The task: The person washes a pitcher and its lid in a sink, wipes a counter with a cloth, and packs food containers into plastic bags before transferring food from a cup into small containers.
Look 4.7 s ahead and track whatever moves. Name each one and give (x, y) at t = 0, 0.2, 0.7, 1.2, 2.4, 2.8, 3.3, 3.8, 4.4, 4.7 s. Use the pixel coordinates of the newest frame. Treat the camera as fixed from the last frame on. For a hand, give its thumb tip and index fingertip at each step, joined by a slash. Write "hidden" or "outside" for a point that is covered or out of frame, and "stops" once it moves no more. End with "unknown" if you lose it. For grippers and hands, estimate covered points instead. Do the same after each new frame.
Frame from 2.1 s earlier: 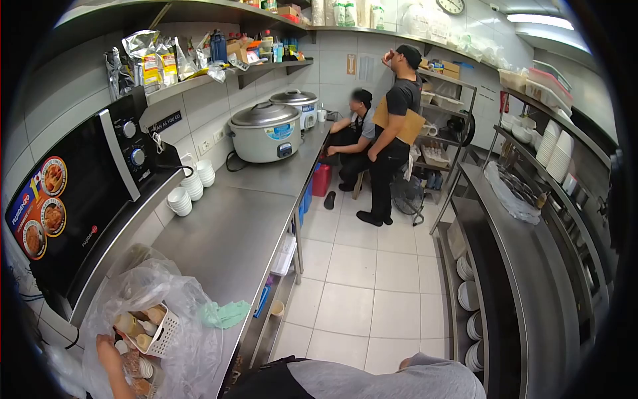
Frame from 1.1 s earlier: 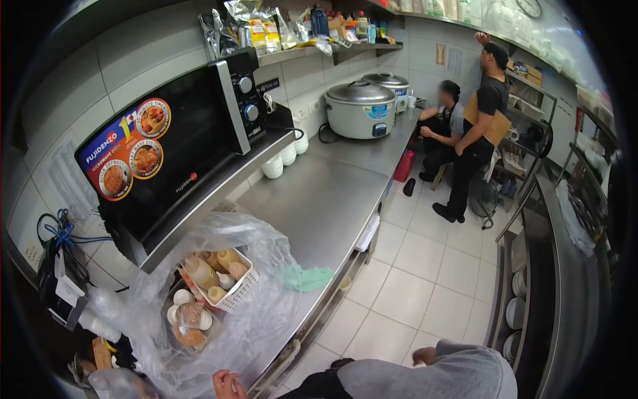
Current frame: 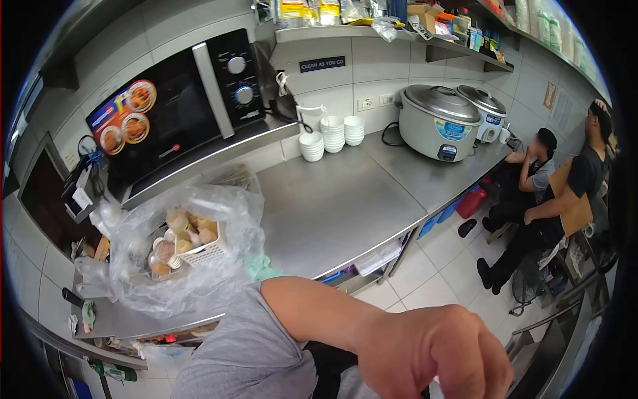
left hand: outside (471, 262)/(497, 268) (511, 138)/(521, 155) (518, 173)/(511, 171) outside outside outside outside (258, 306)/(271, 290) (249, 304)/(261, 285)
right hand: (399, 362)/(403, 358) (404, 333)/(406, 331) (434, 324)/(435, 325) (477, 287)/(478, 288) (406, 339)/(398, 333) (346, 353)/(330, 344) (232, 373)/(229, 366) (226, 333)/(222, 323) (331, 339)/(335, 338) (338, 300)/(343, 301)

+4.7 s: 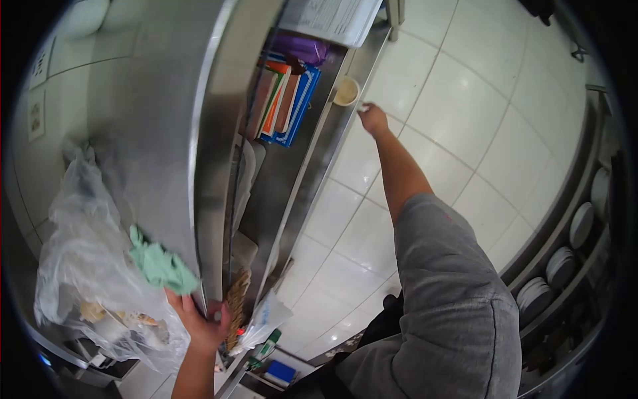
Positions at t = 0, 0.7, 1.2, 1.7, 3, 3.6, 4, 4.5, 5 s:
white paper cup: (345, 91) (359, 118) (351, 308) (76, 134) outside stops
clear round plastic lid: (345, 90) (359, 116) (350, 306) (56, 148) (87, 136) (116, 94) stops
left hand: (216, 301)/(181, 288) (221, 309)/(183, 294) (211, 312)/(183, 307) unknown
right hand: (356, 108)/(364, 103) (375, 117)/(377, 114) (383, 278)/(388, 282) (91, 138)/(96, 83) unknown

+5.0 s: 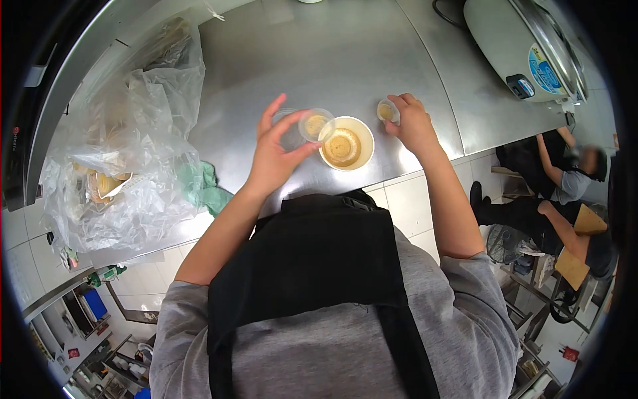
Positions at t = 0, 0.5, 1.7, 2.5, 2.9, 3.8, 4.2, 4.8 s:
small clear sauce cup: (317, 126) (247, 160) (250, 160) (262, 201) (271, 200) (251, 179) (252, 187) (258, 183)
small clear sauce cup: (341, 147) (338, 143) (372, 117) outside stops
left hand: (313, 145)/(309, 113) (251, 170)/(238, 149) (255, 174)/(240, 153) (251, 196)/(233, 195) (254, 201)/(236, 202) (262, 187)/(239, 174) (263, 195)/(240, 181) (266, 193)/(244, 178)
right hand: (390, 120)/(392, 95) (353, 155)/(347, 138) (380, 135)/(380, 100) outside outside (344, 159)/(351, 144) (347, 156)/(355, 143) (351, 153)/(351, 139)

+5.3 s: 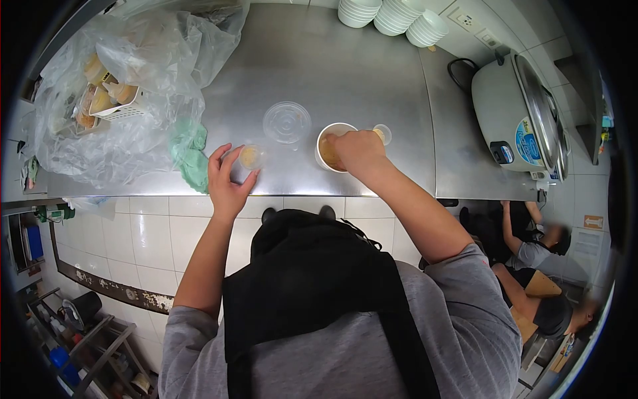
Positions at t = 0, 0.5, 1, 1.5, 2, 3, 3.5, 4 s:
right hand: (344, 155)/(335, 139) (337, 154)/(322, 139) (334, 161)/(332, 140) (337, 157)/(327, 137) (334, 152)/(323, 135) (336, 155)/(336, 141) (337, 151)/(323, 135) (342, 154)/(334, 128)

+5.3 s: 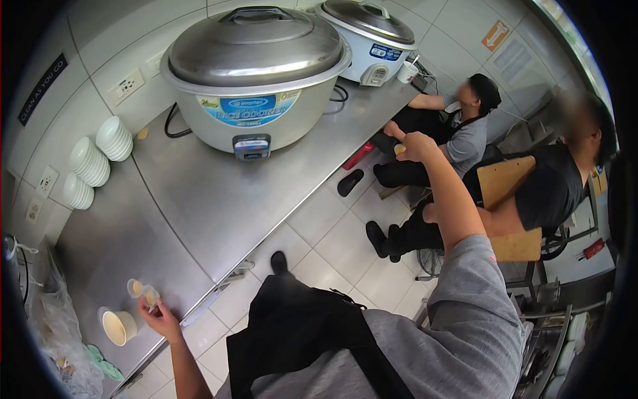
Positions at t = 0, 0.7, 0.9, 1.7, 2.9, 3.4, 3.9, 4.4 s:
small clear sauce cup: (151, 298) (143, 306) (150, 315) (200, 330) outside outside outside outside
small clear sauce cup: (401, 151) (412, 102) (408, 98) (406, 94) hidden hidden hidden hidden
left hand: (156, 299)/(141, 293) (146, 297)/(134, 305) (155, 301)/(145, 317) (193, 316)/(181, 329) outside outside outside outside
right hand: (401, 156)/(409, 147) (409, 104)/(416, 103) (404, 99)/(409, 96) (400, 92)/(405, 85) (118, 324)/(115, 323) (120, 323)/(118, 321) (115, 322)/(114, 321) (113, 324)/(114, 323)

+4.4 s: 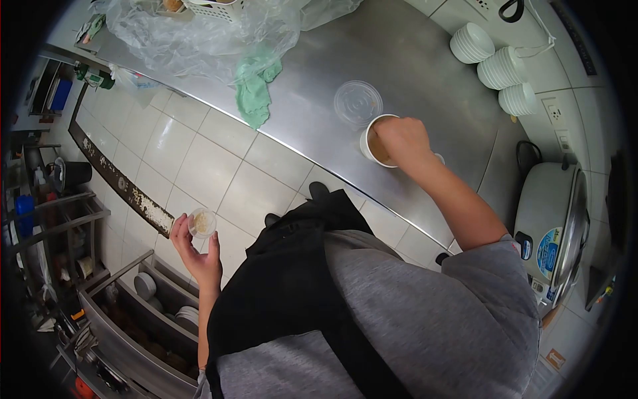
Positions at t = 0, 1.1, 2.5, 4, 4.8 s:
white paper cup: (380, 141) (386, 145) (84, 203) (58, 81) (68, 60)
small clear sauce cup: (202, 222) (390, 148) (76, 202) (56, 78) (67, 57)
small clear sauce cup: (380, 144) (440, 142) (102, 75) outside outside
left hand: (212, 230)/(190, 215) (387, 159)/(388, 132) (78, 201)/(74, 200) (56, 78)/(56, 76) (68, 56)/(68, 55)
right hand: (387, 134)/(385, 131) (452, 132)/(455, 132) (101, 65)/(104, 62) outside outside

